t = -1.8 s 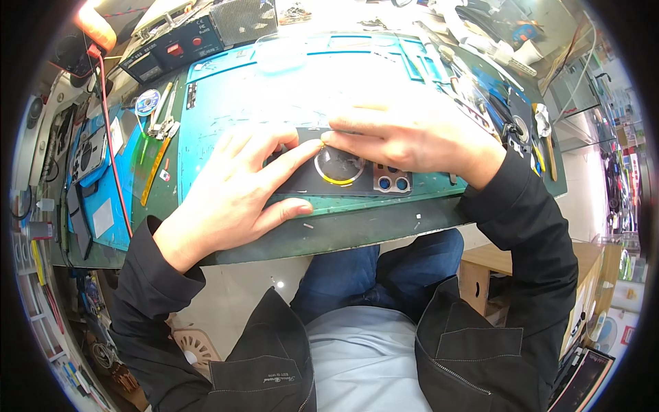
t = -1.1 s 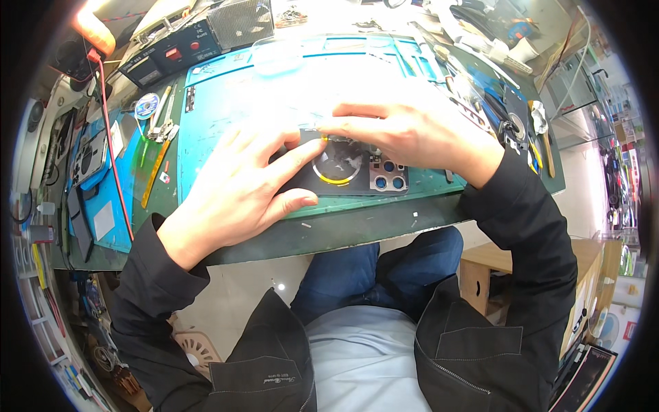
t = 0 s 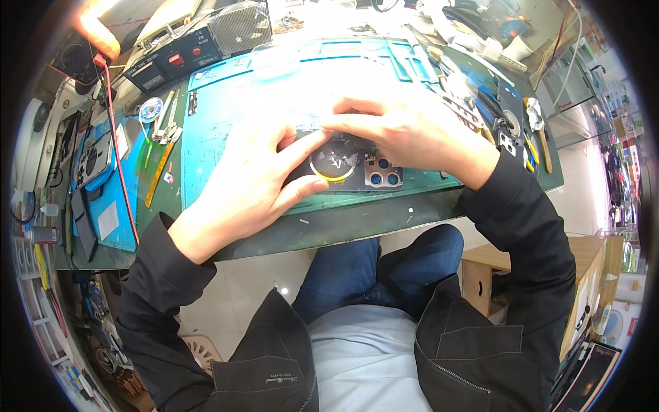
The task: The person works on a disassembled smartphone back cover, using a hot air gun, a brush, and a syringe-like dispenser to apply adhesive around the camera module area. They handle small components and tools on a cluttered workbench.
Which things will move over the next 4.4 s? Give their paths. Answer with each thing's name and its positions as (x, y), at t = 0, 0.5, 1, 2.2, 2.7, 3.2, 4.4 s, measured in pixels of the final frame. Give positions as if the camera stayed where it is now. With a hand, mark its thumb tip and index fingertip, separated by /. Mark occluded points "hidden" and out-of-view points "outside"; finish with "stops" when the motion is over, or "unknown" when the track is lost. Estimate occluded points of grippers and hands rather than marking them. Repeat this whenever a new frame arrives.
phone back cover: (329, 162) (329, 162) (327, 162) (350, 156) (381, 251) (389, 263) (388, 263)
left hand: (309, 187)/(323, 133) (293, 197)/(309, 145) (297, 189)/(295, 124) (327, 182)/(311, 157) (366, 240)/(361, 202) (372, 249)/(368, 221) (374, 249)/(369, 219)
right hand: (365, 139)/(329, 125) (371, 144)/(327, 134) (491, 225)/(480, 221) (391, 210)/(392, 169) (384, 257)/(389, 241) (390, 268)/(396, 247) (388, 265)/(397, 233)

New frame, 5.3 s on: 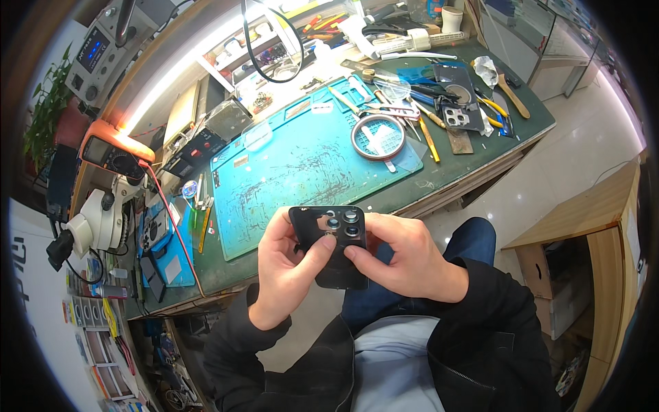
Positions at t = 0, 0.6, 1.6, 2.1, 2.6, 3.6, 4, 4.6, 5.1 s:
phone back cover: (334, 245) (337, 247) (342, 251) (350, 255) (352, 255) (354, 255) (361, 267) stops
left hand: (330, 239)/(318, 222) (335, 243)/(324, 218) (333, 246)/(328, 221) (342, 249)/(338, 216) (344, 248)/(339, 215) (343, 250)/(340, 226) (347, 253)/(345, 229) (349, 254)/(342, 237) (351, 256)/(343, 240)
right hand: (351, 252)/(343, 225) (355, 251)/(344, 222) (356, 245)/(349, 224) (354, 239)/(350, 224) (355, 237)/(348, 224) (357, 242)/(358, 233) (357, 246)/(360, 242) (361, 247)/(368, 240) (364, 250)/(362, 238)

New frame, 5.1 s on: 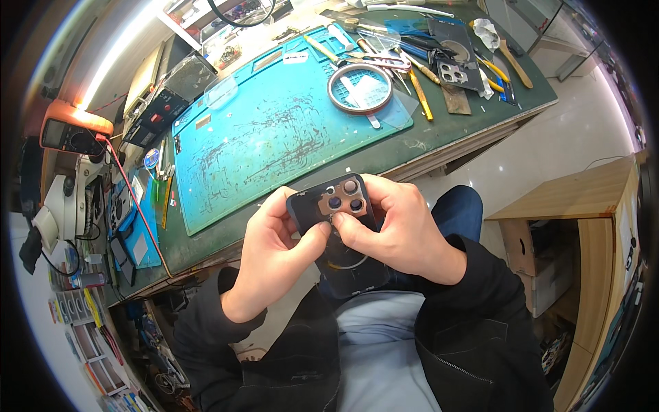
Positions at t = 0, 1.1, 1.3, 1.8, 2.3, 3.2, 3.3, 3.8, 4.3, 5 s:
phone back cover: (340, 237) (330, 227) (332, 228) (333, 229) (322, 224) (332, 248) (330, 248) (328, 244) (324, 233) (333, 223)
left hand: (327, 228)/(316, 209) (320, 226)/(310, 205) (323, 227)/(312, 210) (324, 229)/(312, 215) (311, 225)/(300, 205) (317, 298)/(319, 309) (318, 301)/(319, 311) (315, 306)/(318, 313) (312, 245)/(288, 224) (316, 222)/(285, 181)
right hand: (341, 220)/(339, 206) (335, 224)/(344, 213) (336, 227)/(346, 217) (336, 228)/(346, 215) (334, 242)/(334, 215) (356, 268)/(345, 279) (355, 268)/(344, 279) (351, 270)/(346, 284) (341, 244)/(338, 223) (342, 231)/(342, 212)

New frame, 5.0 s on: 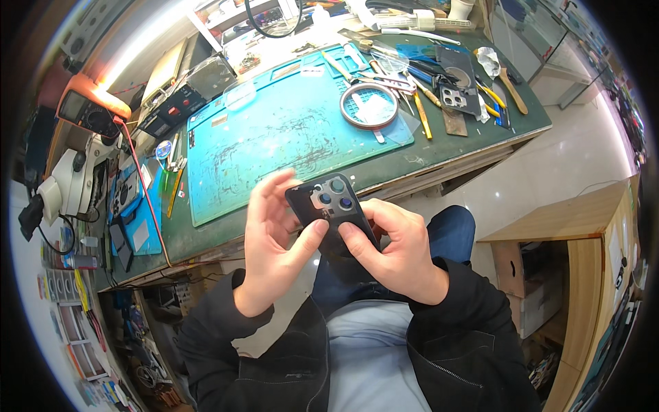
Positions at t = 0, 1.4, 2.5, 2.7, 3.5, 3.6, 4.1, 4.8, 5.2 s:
phone back cover: (336, 224) (329, 199) (322, 191) (321, 190) (266, 159) stops
roll of brown tape: (369, 106) (369, 106) (369, 106) (369, 106) (375, 112) (376, 111) (381, 100) (392, 100) (383, 99)
left hand: (321, 220)/(297, 181) (317, 191)/(305, 161) (326, 227)/(277, 168) (324, 248)/(285, 178) (241, 186)/(240, 170) (237, 187)/(240, 173) (219, 174)/(223, 157) (263, 212)/(247, 157) (242, 184)/(235, 158)
right hand: (344, 231)/(345, 215) (328, 233)/(330, 193) (340, 211)/(331, 192) (335, 209)/(326, 192) (398, 142)/(380, 124) (401, 141)/(382, 126) (407, 123)/(395, 107) (417, 126)/(404, 110) (401, 127)/(388, 114)

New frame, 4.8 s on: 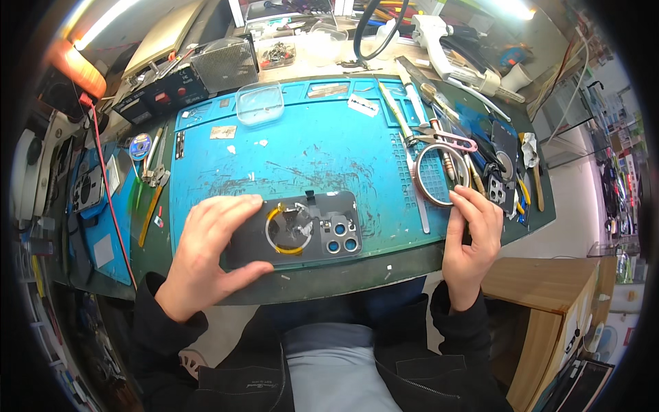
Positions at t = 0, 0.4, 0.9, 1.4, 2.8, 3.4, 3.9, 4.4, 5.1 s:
roll of brown tape: (442, 175) (436, 174) (494, 155) stops
yellow-handled craft knife: (467, 191) (467, 191) (467, 191) hidden (450, 243) (454, 230) (428, 244) (393, 263) (385, 265)
black hot air gun: hidden hidden hidden hidden hidden hidden hidden (176, 121) (200, 125)
left hand: (266, 269)/(258, 203) (245, 235)/(243, 204) (216, 220)/(227, 207) (191, 221)/(189, 183) unknown
right hand: (455, 211)/(452, 194) (442, 210)/(438, 196) (504, 182)/(507, 170) (473, 203)/(467, 183) (443, 218)/(448, 210) (445, 215)/(455, 199) (419, 239)/(422, 211) (376, 267)/(370, 242) (375, 273)/(368, 250)

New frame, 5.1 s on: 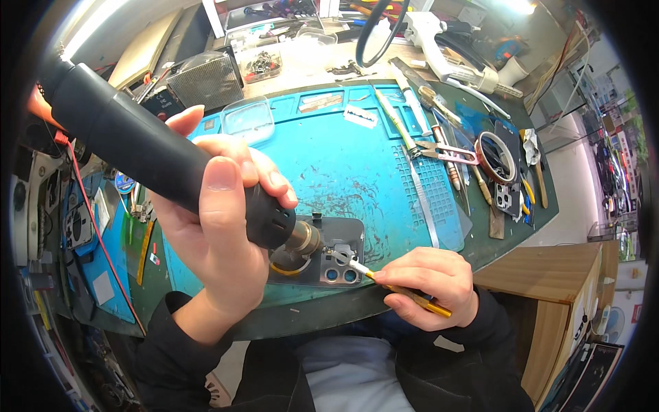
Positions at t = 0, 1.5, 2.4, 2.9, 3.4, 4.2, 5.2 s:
yellow-handled craft knife: (396, 287) (399, 288) (396, 287) (395, 285) (391, 283) (391, 281) (378, 282)
black hot air gun: (180, 170) (192, 169) hidden hidden hidden (124, 199) hidden
left hand: (213, 165)/(199, 99) (226, 162)/(213, 99) unknown
right hand: (386, 296)/(379, 275) (386, 292)/(378, 275) (384, 292)/(376, 274) (380, 293)/(374, 273) (379, 294)/(373, 272) (380, 291)/(372, 269) (366, 292)/(359, 271)

